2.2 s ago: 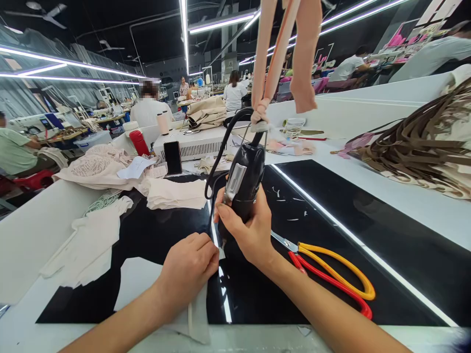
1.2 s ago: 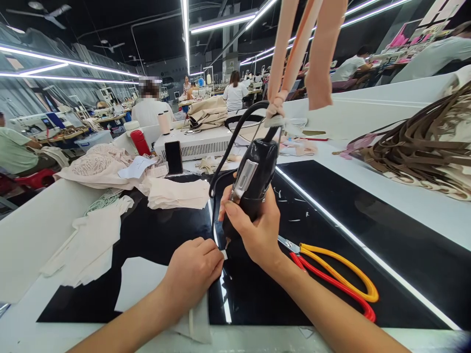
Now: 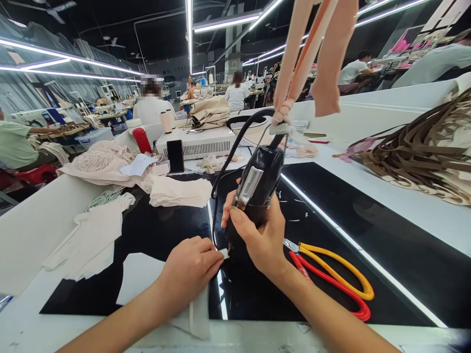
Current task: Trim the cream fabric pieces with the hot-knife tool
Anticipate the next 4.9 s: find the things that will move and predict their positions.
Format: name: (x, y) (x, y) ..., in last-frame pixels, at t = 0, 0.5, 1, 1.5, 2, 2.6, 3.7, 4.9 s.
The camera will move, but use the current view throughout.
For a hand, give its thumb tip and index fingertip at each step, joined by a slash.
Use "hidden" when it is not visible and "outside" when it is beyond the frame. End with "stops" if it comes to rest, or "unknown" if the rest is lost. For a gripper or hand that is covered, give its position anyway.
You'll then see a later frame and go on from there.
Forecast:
black hot-knife tool: (258, 189) (268, 187) (250, 186) (259, 184) (261, 190) (268, 191) (292, 217) (295, 216)
cream fabric piece: (166, 294) (176, 295) (178, 295) (179, 296) (178, 296) (178, 297) (176, 273) (180, 267)
left hand: (220, 253)/(220, 263) (209, 259)/(213, 266) (210, 259)/(213, 269) (209, 261)/(213, 267) (210, 262)/(214, 266) (209, 261)/(213, 267) (190, 275)/(205, 280) (234, 337)/(224, 279)
right hand: (225, 204)/(236, 200) (231, 202)/(244, 195) (215, 202)/(228, 195) (227, 200)/(239, 184) (226, 210)/(237, 190) (234, 207)/(247, 188) (238, 235)/(260, 211) (237, 236)/(258, 206)

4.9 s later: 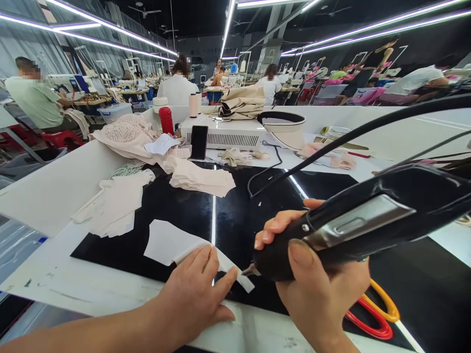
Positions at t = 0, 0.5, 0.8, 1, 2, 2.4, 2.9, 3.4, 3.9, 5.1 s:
black hot-knife tool: (364, 223) (311, 202) (310, 195) (293, 193) (281, 185) (270, 182) (304, 180) (364, 217) (346, 217) (343, 216)
cream fabric piece: (190, 247) (189, 246) (189, 245) (190, 245) (192, 245) (192, 245) (200, 252) (209, 252) (208, 252) (200, 253)
left hand: (233, 319)/(232, 267) (236, 327)/(232, 269) (235, 327)/(232, 270) (237, 327)/(232, 271) (226, 316)/(227, 268) (227, 319)/(228, 269) (177, 256)/(206, 258) (193, 262)/(212, 261) (195, 265)/(206, 267) (226, 281)/(236, 274)
right hand: (286, 230)/(305, 206) (260, 215)/(275, 194) (257, 207)/(275, 186) (248, 203)/(264, 188) (238, 198)/(255, 183) (232, 193)/(245, 188) (252, 190)/(271, 183) (295, 229)/(305, 202) (282, 236)/(293, 205) (281, 229)/(295, 202)

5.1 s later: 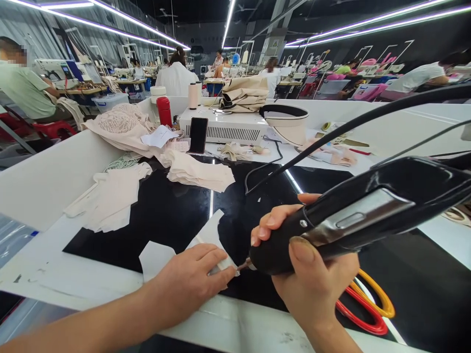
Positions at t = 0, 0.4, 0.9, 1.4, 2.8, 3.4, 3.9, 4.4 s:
black hot-knife tool: (357, 215) (339, 202) (331, 191) (321, 183) (339, 207) (335, 205) (313, 191) (303, 180)
cream fabric piece: (197, 248) (197, 247) (198, 245) (199, 246) (202, 279) (202, 283) stops
left hand: (223, 275)/(234, 268) (226, 274)/(236, 269) (228, 274)/(235, 268) (228, 278)/(236, 268) (199, 242)/(215, 249) (211, 275)/(223, 264) (213, 276)/(225, 264) (215, 278)/(225, 262)
right hand: (287, 227)/(301, 198) (277, 215)/(292, 190) (272, 204)/(287, 184) (264, 195)/(281, 177) (274, 221)/(289, 196) (272, 217)/(288, 194) (256, 201)/(274, 183) (250, 190)/(268, 174)

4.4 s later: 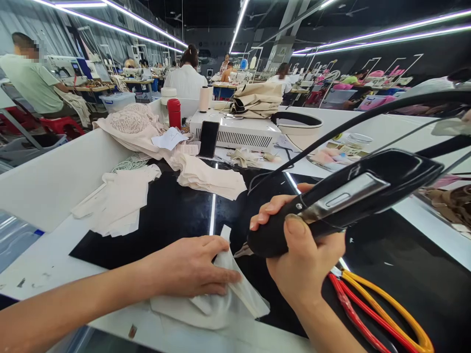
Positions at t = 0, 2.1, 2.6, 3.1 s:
black hot-knife tool: (343, 200) (343, 190) stops
red and yellow scissors: (372, 308) (333, 282) (327, 303) (316, 340)
cream fabric piece: (213, 298) (205, 289) (220, 313) (217, 341)
left hand: (225, 293)/(235, 275) (232, 270)/(222, 260) (263, 295)/(234, 275) (260, 351)/(251, 328)
right hand: (281, 207)/(297, 189) (336, 285)/(324, 267) unknown

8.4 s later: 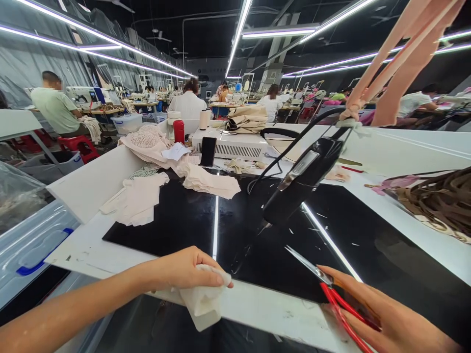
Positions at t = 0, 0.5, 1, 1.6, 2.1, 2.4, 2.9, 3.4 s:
cream fabric piece: (203, 297) (206, 291) (215, 288) (198, 249) (201, 180) (211, 154) (210, 179) (214, 179)
left hand: (229, 286)/(230, 289) (231, 267)/(228, 271) (237, 262)/(227, 267) (201, 217)/(188, 230) (192, 169)/(185, 177) (194, 157)/(197, 160) (187, 178)/(196, 177) (149, 187)/(145, 184)

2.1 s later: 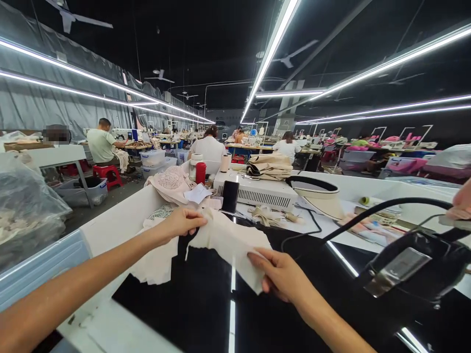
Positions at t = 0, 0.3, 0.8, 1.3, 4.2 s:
cream fabric piece: (230, 242) (237, 207) (232, 231) (237, 233) (237, 233)
cream fabric piece: hidden hidden hidden (163, 242) outside
left hand: (215, 220)/(205, 226) (215, 203)/(218, 207) (205, 223)/(214, 224) (164, 228)/(160, 223) (264, 345)/(260, 351)

